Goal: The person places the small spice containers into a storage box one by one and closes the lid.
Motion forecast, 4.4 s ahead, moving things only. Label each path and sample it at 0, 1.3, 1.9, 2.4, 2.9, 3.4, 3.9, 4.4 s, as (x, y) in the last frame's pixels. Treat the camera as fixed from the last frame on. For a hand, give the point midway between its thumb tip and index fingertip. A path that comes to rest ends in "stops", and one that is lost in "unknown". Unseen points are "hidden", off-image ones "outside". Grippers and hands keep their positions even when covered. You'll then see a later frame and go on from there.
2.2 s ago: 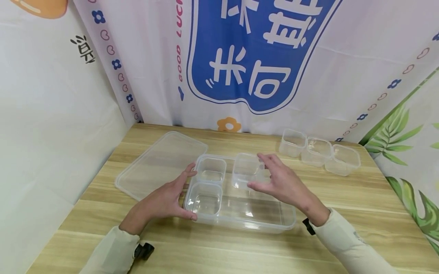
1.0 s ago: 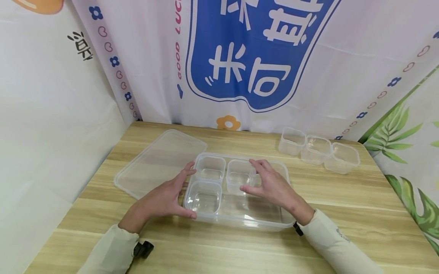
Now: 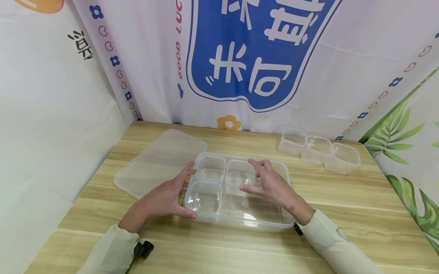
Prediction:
right hand: (238, 173) (261, 162) (294, 156) (316, 154) (330, 152) (340, 150) (342, 152) (345, 154)

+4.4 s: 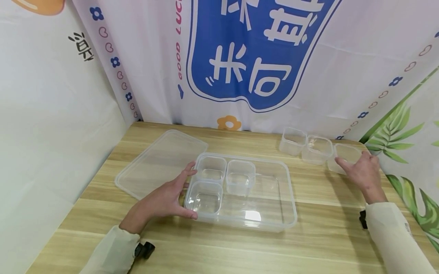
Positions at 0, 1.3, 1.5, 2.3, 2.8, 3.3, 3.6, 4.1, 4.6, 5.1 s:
small clear square container: (344, 159) (345, 160) (345, 160) (349, 159) (346, 158) (328, 154) (312, 155) (288, 163) (270, 178) (255, 190)
right hand: (346, 154) (344, 158) (346, 157) (352, 156) (346, 155) (329, 153) (312, 155) (289, 164) (270, 176) (255, 188)

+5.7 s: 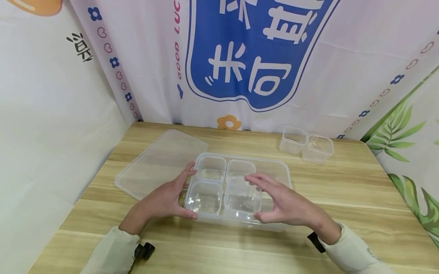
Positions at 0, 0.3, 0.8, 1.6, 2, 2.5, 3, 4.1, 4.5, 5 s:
right hand: (244, 195) (243, 196) (242, 197) (241, 198) (241, 197) (240, 196) (243, 192) (286, 161) (306, 152) (317, 145)

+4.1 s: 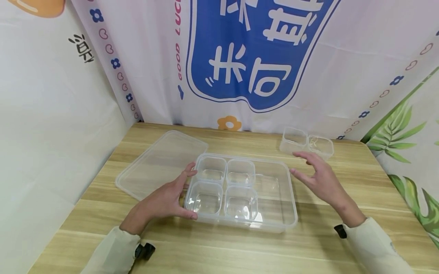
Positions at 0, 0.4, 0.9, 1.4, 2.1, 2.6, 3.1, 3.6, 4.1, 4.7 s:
right hand: (286, 162) (306, 152) (317, 146) (316, 144) (315, 144) (314, 145) (314, 152) (317, 153) (323, 153) (320, 147)

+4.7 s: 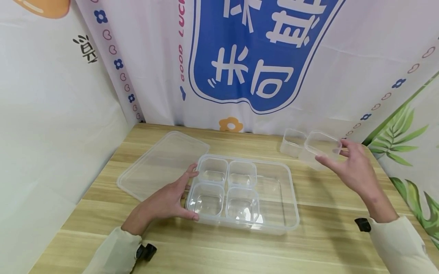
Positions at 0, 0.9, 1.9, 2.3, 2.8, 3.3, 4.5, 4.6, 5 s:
small clear square container: (320, 151) (288, 162) (275, 173) (275, 175) (274, 177) (274, 179) stops
right hand: (322, 149) (288, 161) (274, 170) (273, 173) (272, 174) (271, 175) (271, 173) (272, 171) (280, 157)

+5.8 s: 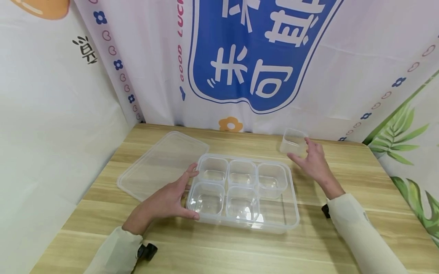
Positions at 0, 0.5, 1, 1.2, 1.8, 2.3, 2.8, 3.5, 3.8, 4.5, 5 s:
small clear square container: (294, 142) (295, 142) (295, 142) (295, 142) (294, 142) (293, 143) (294, 143) (305, 143) (307, 144) (306, 159) (298, 175)
right hand: (292, 144) (296, 141) (296, 138) (295, 139) (293, 138) (292, 139) (294, 138) (306, 138) (309, 141) (307, 157) (299, 172)

